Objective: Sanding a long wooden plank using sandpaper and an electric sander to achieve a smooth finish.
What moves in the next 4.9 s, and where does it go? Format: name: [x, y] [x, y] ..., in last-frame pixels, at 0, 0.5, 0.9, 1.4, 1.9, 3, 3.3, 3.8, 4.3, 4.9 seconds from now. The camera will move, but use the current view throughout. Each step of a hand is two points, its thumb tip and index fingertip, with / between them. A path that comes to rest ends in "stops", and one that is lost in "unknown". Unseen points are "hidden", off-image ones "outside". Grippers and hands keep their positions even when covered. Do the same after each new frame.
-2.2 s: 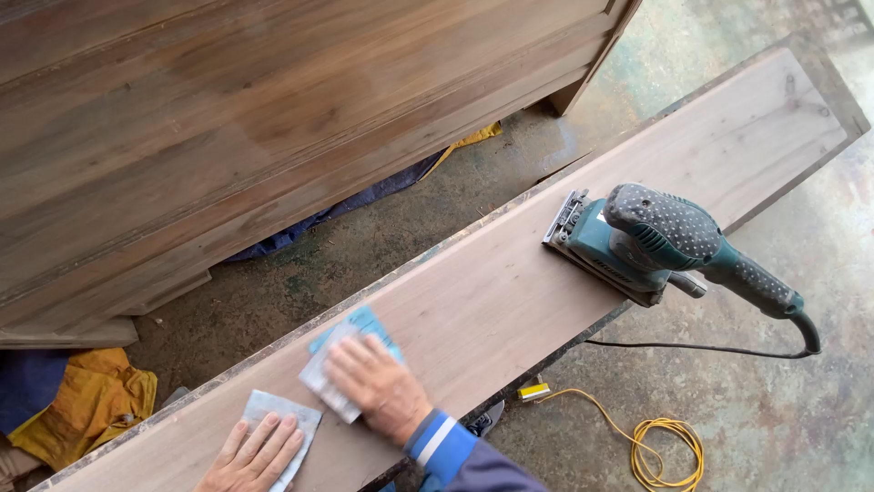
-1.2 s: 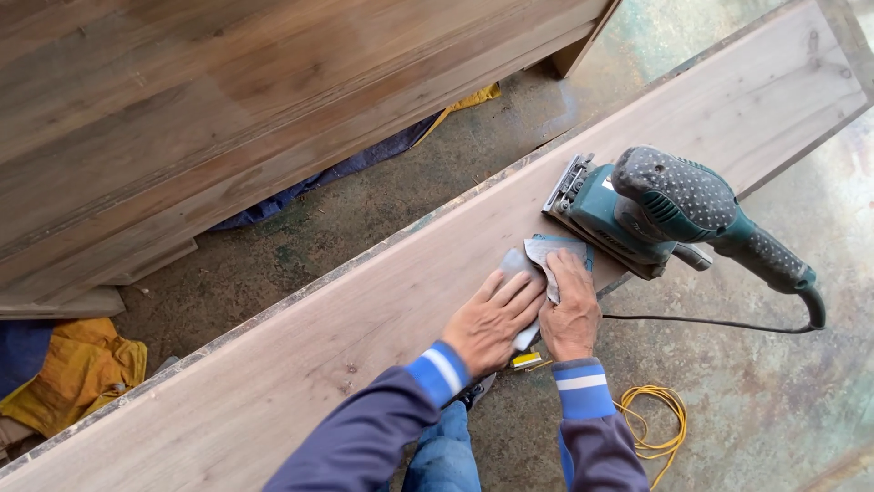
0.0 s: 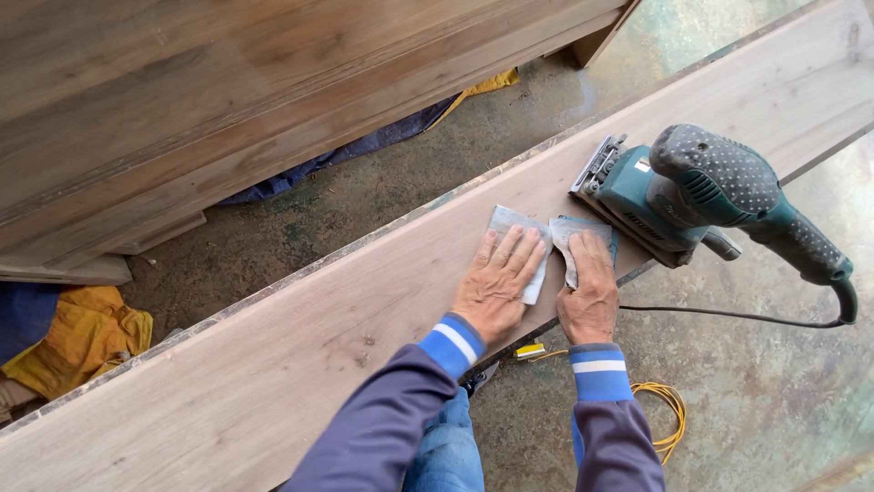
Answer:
grey folded sandpaper: [516, 251] [494, 276] [392, 354] [370, 357] [285, 383] [300, 382] [285, 383] [178, 364] [464, 211] [486, 208]
blue and grey folded sandpaper: [582, 247] [582, 246] [581, 248] [496, 315] [525, 327] [373, 342] [521, 191] [531, 246] [569, 251] [572, 251]
left hand: [516, 299]/[539, 249] [497, 310]/[513, 263] [402, 387]/[414, 340] [361, 392]/[389, 346] [310, 415]/[314, 369] [321, 416]/[325, 368] [305, 418]/[307, 371] [213, 369]/[184, 324] [475, 229]/[469, 180] [487, 228]/[494, 174]
right hand: [575, 269]/[574, 237] [574, 268]/[574, 235] [573, 276]/[572, 238] [477, 333]/[487, 294] [511, 334]/[516, 312] [367, 367]/[344, 340] [503, 210]/[498, 173] [513, 264]/[513, 231] [547, 275]/[558, 236] [552, 273]/[562, 235]

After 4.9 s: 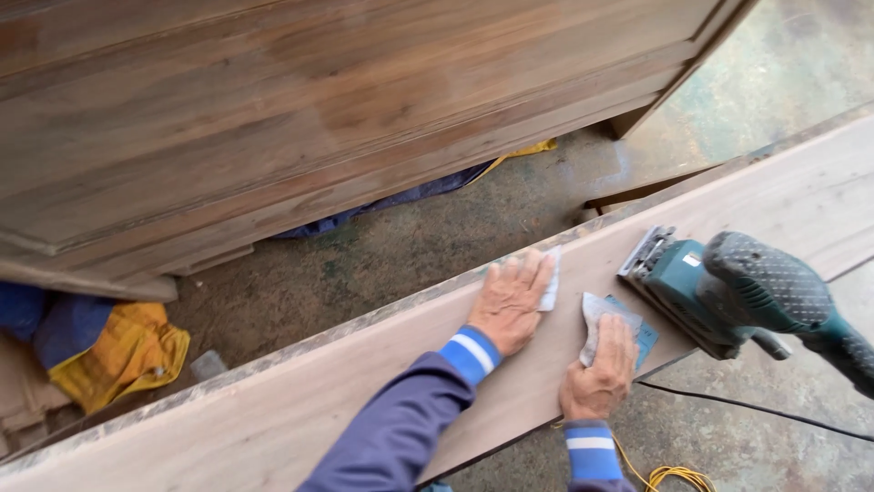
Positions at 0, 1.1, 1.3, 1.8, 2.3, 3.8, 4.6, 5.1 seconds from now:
grey folded sandpaper: [535, 282] [229, 467] [347, 399] [168, 447] outside outside [242, 451] [336, 436]
blue and grey folded sandpaper: [616, 331] [616, 324] [612, 313] [503, 343] [365, 399] outside [586, 380] [602, 360]
left hand: [535, 301]/[545, 251] outside/[258, 459] [363, 441]/[369, 399] [210, 471]/[187, 430] outside outside [266, 486]/[264, 439] [357, 471]/[361, 423]
right hand: [595, 349]/[607, 314] [601, 344]/[603, 322] [602, 343]/[603, 319] [471, 342]/[488, 350] [345, 405]/[340, 383] outside [547, 389]/[542, 368] [575, 361]/[584, 341]

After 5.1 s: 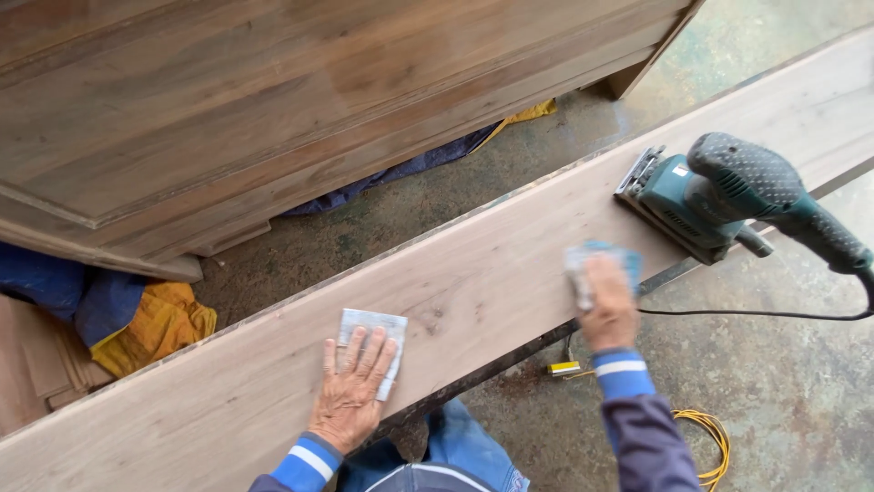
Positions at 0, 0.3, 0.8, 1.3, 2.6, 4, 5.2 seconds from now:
grey folded sandpaper: [370, 351] [394, 335] [394, 335] [396, 334] [392, 337] outside [174, 418]
blue and grey folded sandpaper: [602, 275] [466, 326] [496, 297] [470, 280] [531, 321] [336, 348] [297, 350]
left hand: [390, 381]/[391, 339] [411, 366]/[416, 326] [412, 363]/[416, 323] [414, 363]/[417, 324] [413, 366]/[415, 325] [194, 466]/[136, 470] [208, 418]/[174, 402]
right hand: [578, 279]/[585, 260] [458, 338]/[455, 307] [478, 312]/[487, 279] [466, 295]/[456, 264] [510, 325]/[515, 305] [352, 374]/[319, 362] [313, 365]/[284, 362]

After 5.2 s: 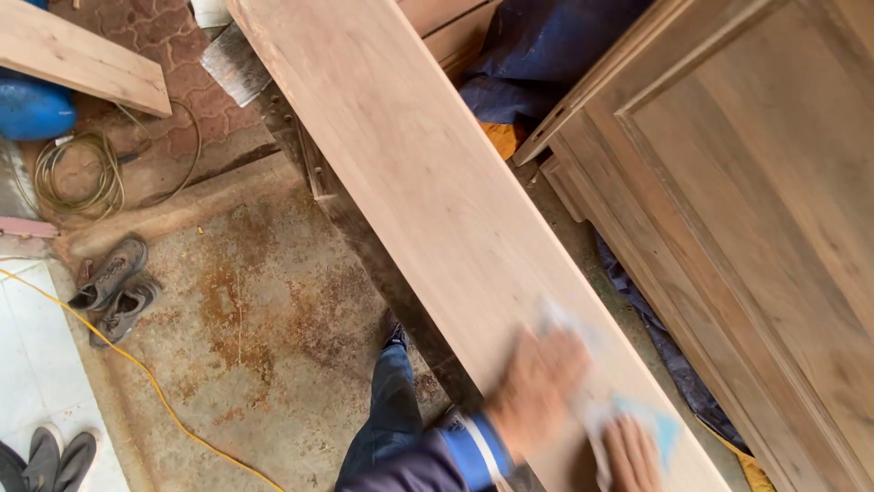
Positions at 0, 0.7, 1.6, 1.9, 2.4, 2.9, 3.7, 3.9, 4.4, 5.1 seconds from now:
grey folded sandpaper: [563, 342] [393, 133] [359, 89] [362, 91] [367, 261] [470, 373] [360, 263] [341, 212] [336, 55] [337, 55]
blue and grey folded sandpaper: [630, 437] [497, 257] [458, 252] [449, 233] [519, 269] [492, 380] [510, 325] [513, 328] [484, 307] [423, 239]
left hand: [579, 388]/[582, 342] [417, 158]/[410, 116] [389, 119]/[377, 71] [393, 122]/[380, 75] [310, 223]/[360, 223] [464, 396]/[478, 395] [347, 276]/[361, 257] [336, 224]/[353, 208] [367, 92]/[365, 44] [366, 89]/[359, 42]
right hand: [609, 450]/[612, 423] [479, 283]/[474, 240] [453, 274]/[436, 238] [440, 244]/[434, 216] [546, 261]/[536, 251] [505, 400]/[516, 326] [517, 361]/[505, 310] [504, 349]/[497, 310] [471, 323]/[466, 290] [415, 254]/[403, 222]

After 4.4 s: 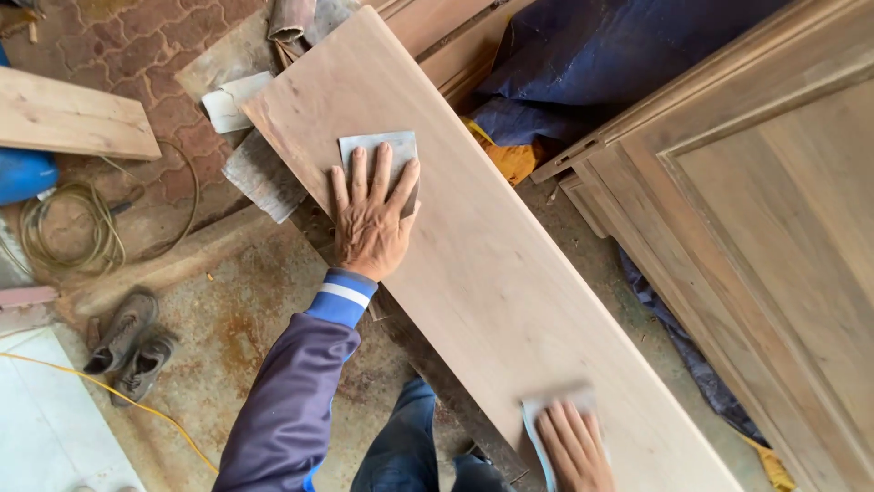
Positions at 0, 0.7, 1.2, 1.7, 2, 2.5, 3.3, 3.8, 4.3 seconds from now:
grey folded sandpaper: [380, 171] [378, 166] [605, 413] [618, 437] [632, 442] outside outside outside outside
blue and grey folded sandpaper: [560, 430] [491, 366] outside outside outside outside outside outside outside
left hand: [415, 204]/[412, 158] [412, 198]/[403, 150] [604, 441]/[647, 423] [622, 465]/[643, 429] [630, 475]/[644, 433] outside outside outside outside
right hand: [546, 444]/[540, 413] [485, 382]/[468, 348] outside outside outside outside outside outside outside

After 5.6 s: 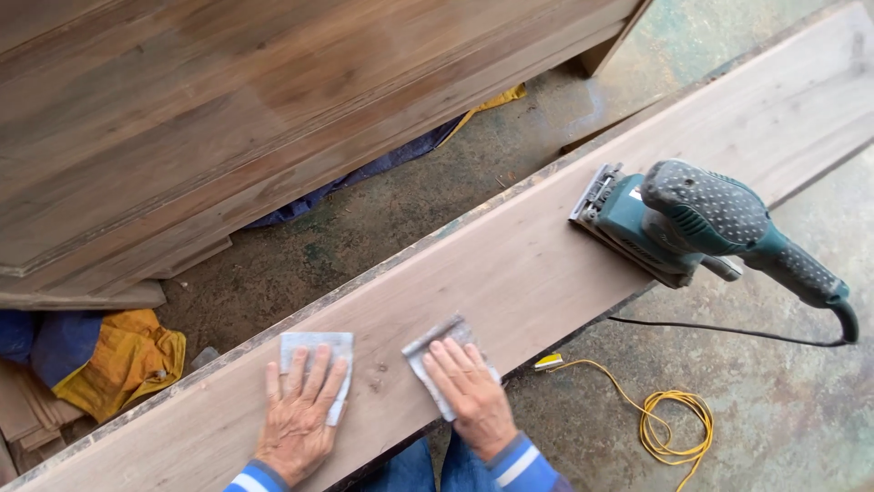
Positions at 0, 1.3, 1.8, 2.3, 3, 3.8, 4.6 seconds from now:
grey folded sandpaper: [315, 374] [427, 360] [438, 363] [448, 370] outside outside outside
blue and grey folded sandpaper: [449, 365] [474, 347] [465, 369] [474, 371] outside outside outside
left hand: [340, 400]/[341, 358] [432, 405]/[452, 370] [438, 410]/[446, 390] [442, 408]/[459, 392] outside outside outside
right hand: [450, 362]/[442, 340] [475, 361]/[469, 330] unknown

